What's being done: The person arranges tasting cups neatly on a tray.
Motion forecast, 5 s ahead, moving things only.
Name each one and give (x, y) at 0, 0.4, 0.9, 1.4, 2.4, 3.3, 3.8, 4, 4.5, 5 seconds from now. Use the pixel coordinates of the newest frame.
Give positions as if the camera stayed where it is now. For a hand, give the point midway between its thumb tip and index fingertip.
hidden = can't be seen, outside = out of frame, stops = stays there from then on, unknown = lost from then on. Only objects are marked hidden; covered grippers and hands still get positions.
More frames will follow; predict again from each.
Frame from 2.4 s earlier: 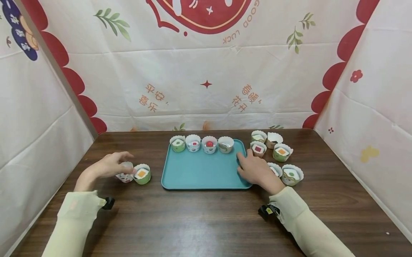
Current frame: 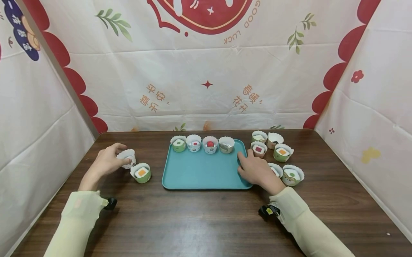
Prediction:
white paper cup with red-topped sample: (127, 158) (126, 151) (134, 147) (144, 148) (165, 146) (172, 149) (176, 153) (177, 152) (177, 154) (180, 157)
left hand: (135, 153) (134, 147) (142, 143) (153, 143) (176, 142) (183, 144) (187, 148) (187, 149) (187, 149) (191, 153)

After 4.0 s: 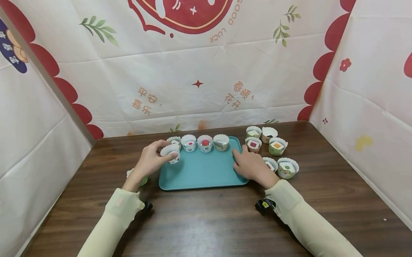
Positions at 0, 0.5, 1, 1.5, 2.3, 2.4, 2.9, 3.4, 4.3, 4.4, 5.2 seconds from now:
white paper cup with red-topped sample: (171, 153) (171, 155) (174, 158) (177, 160) (171, 153) (169, 151) (159, 144) (161, 148) (171, 159) stops
left hand: (181, 149) (181, 150) (185, 153) (187, 155) (180, 148) (178, 147) (167, 140) (170, 143) (181, 155) (181, 155) (164, 148)

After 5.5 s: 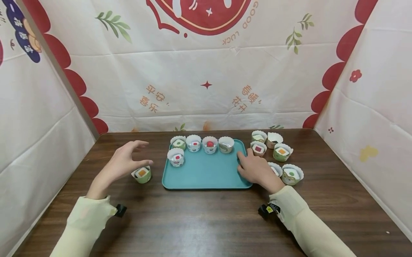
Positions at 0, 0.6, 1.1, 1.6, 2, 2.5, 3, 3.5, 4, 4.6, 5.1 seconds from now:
green paper cup with orange-topped sample: (142, 174) (142, 174) (141, 174) (142, 174) (142, 173) (142, 166) (145, 159) (157, 149) (174, 145) (186, 148) (190, 150)
left hand: (157, 153) (149, 168) (149, 174) (151, 174) (153, 174) (152, 165) (155, 158) (168, 148) (184, 144) (196, 147) (200, 149)

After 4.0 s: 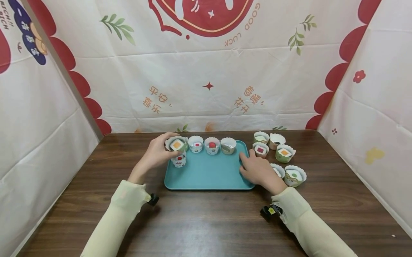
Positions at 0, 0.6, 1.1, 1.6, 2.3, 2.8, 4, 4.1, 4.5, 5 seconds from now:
green paper cup with orange-topped sample: (176, 146) (188, 148) (192, 151) (196, 161) stops
left hand: (186, 144) (198, 148) (202, 150) (204, 153) (205, 156) (202, 152) (173, 164) (175, 166) stops
right hand: (247, 162) (247, 162) (248, 162) (248, 162) (248, 163) (249, 161) (281, 160) (283, 161) (284, 163) (289, 160)

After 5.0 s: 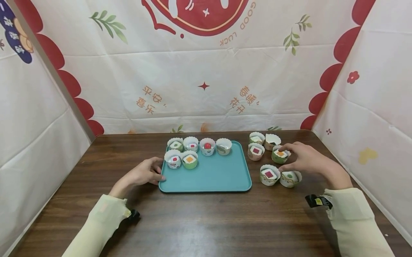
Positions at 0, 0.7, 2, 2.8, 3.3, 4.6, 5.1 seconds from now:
patterned paper cup with green-topped sample: (290, 178) (290, 178) (289, 176) (276, 162) (265, 157) (230, 151) (233, 153)
right hand: (285, 161) (287, 166) (293, 177) (278, 165) (266, 158) (233, 151) (234, 154)

